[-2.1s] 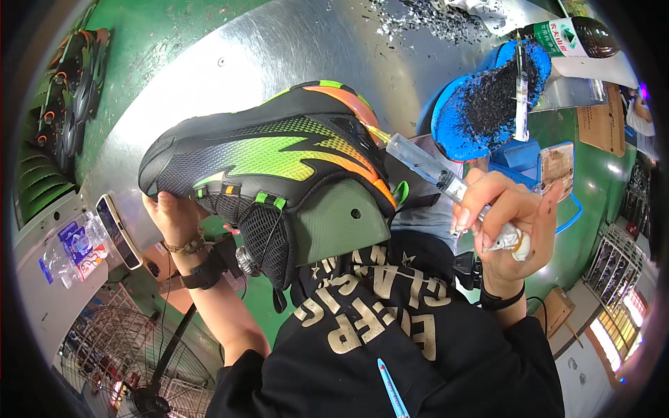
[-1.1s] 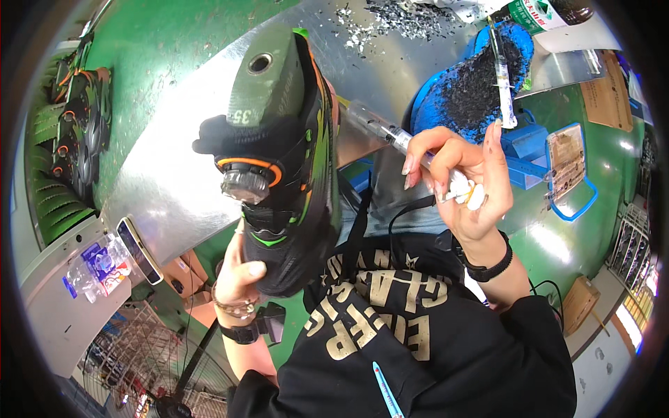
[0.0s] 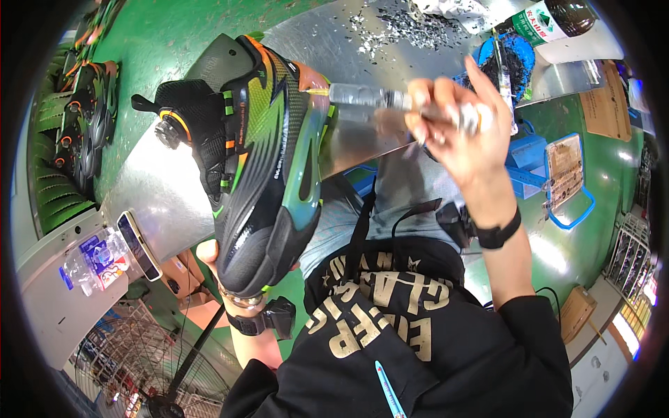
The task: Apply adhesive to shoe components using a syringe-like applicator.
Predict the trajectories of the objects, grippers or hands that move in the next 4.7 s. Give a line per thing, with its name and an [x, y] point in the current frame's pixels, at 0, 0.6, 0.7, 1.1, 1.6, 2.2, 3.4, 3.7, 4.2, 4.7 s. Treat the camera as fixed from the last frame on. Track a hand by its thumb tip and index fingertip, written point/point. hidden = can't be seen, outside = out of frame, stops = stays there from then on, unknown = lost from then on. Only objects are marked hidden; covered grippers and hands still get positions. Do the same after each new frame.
black and green sneaker on a last: [256, 162] [255, 161] [254, 162] [261, 163] [260, 163] [311, 168] [248, 196] [279, 185] [342, 175] [323, 143]
syringe with clear adhesive: [392, 100] [387, 70] [390, 67] [404, 97] [393, 84] [418, 216] [459, 95] stops
syringe with black adhesive: [504, 75] [504, 75] [504, 75] [504, 75] [504, 75] [504, 75] [510, 66] [542, 133] [551, 192] [509, 151]
left hand: [200, 249]/[246, 202] [183, 239]/[227, 196] [189, 240]/[230, 196] [203, 247]/[242, 199] [211, 245]/[250, 191] [320, 260]/[333, 197] [170, 235]/[166, 221] [174, 152]/[160, 105] [368, 140]/[334, 33] [352, 109]/[317, 11]
right hand: [472, 60]/[461, 119] [448, 19]/[454, 70] [453, 19]/[455, 68] [515, 55]/[472, 128] [480, 37]/[456, 98] [556, 213]/[460, 276] [480, 119]/[491, 90] [548, 140]/[518, 143] unknown

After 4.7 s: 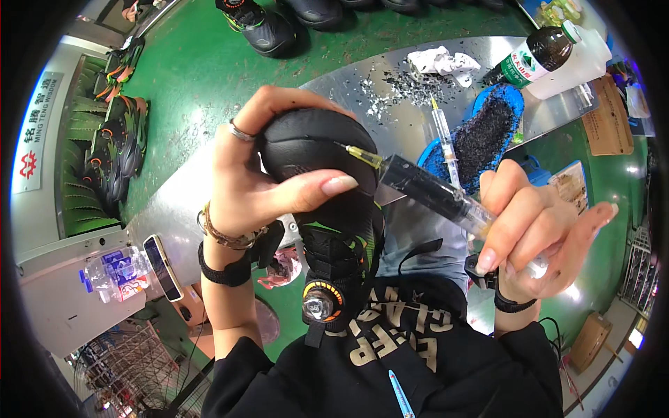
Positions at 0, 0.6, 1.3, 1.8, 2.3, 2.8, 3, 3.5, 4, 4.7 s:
black and green sneaker on a last: [329, 204] [292, 181] [279, 201] [276, 191] [352, 216] [352, 204] [347, 205] [352, 201] [372, 175] [351, 112]
syringe with black adhesive: [452, 204] [385, 175] [425, 215] [510, 160] [503, 206] [460, 234] [451, 241] [466, 253] [488, 229] [456, 195]
left hand: [348, 182]/[325, 106] [217, 115]/[235, 97] [203, 137]/[212, 127] [198, 198]/[214, 184] [354, 290]/[360, 238] [389, 277]/[394, 226] [396, 275]/[400, 225] [398, 267]/[403, 216] [418, 206]/[429, 160] [416, 111]/[422, 111]
right hand: [610, 210]/[523, 271] [475, 174]/[433, 241] [477, 212]/[443, 271] [565, 212]/[501, 231] [564, 207]/[509, 224] [573, 257]/[498, 281] [563, 263]/[490, 293] [569, 265]/[508, 308] [567, 292]/[507, 307] [494, 272]/[453, 268]

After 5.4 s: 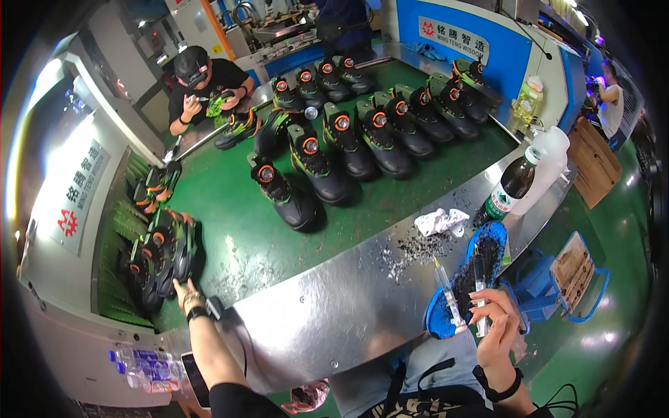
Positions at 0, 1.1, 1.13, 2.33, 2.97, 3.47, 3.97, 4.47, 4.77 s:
black and green sneaker on a last: [284, 195] [328, 358] [328, 363] [378, 329] [350, 325] [336, 326] [322, 314] [367, 347] [378, 334]
syringe with black adhesive: [481, 296] [500, 309] [502, 308] [453, 314] [413, 334] [429, 351] [467, 303] [500, 325] [493, 327]
left hand: [183, 277]/[183, 275] [294, 403]/[289, 389] [292, 409]/[284, 394] [392, 309]/[372, 259] [305, 261]/[311, 241] [285, 246]/[290, 230] [261, 284]/[264, 275] [375, 402]/[373, 373] [405, 378]/[410, 342]
right hand: [503, 312]/[476, 322] [528, 287]/[491, 313] [529, 289]/[492, 316] [544, 296]/[493, 349] [474, 315]/[448, 357] [482, 327]/[461, 372] [527, 315]/[484, 344] [536, 309]/[501, 339] [528, 311]/[500, 343]

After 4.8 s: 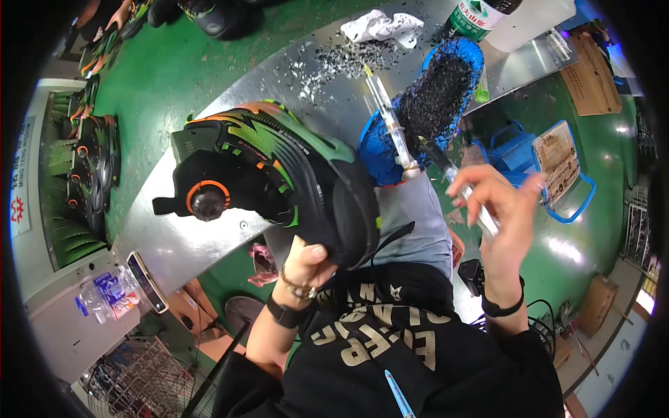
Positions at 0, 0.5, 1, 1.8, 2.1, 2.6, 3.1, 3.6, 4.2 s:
black and green sneaker on a last: [282, 183] [297, 179] [294, 172] [270, 92] [274, 95] [258, 201] [255, 202] [253, 202] [249, 196]
syringe with clear adhesive: [391, 122] [391, 122] [391, 122] [391, 122] [391, 122] [391, 122] [391, 122] [398, 95] [429, 168]
syringe with black adhesive: [460, 186] [420, 215] [451, 233] [401, 182] [484, 179] [431, 89] [434, 108] [430, 101] [430, 101]
left hand: [322, 253]/[339, 196] [354, 246]/[355, 190] [348, 234]/[359, 177] [346, 72]/[362, 67] [344, 86]/[363, 77] [206, 270]/[211, 258] [169, 215]/[173, 199] [164, 210]/[170, 197] [165, 209]/[170, 196]
right hand: [523, 175]/[471, 217] [539, 242]/[465, 278] [579, 243]/[495, 300] [435, 299]/[413, 268] [504, 297]/[461, 258] [432, 114]/[434, 109] [375, 175]/[378, 126] [390, 157]/[404, 126] [461, 211]/[442, 212]

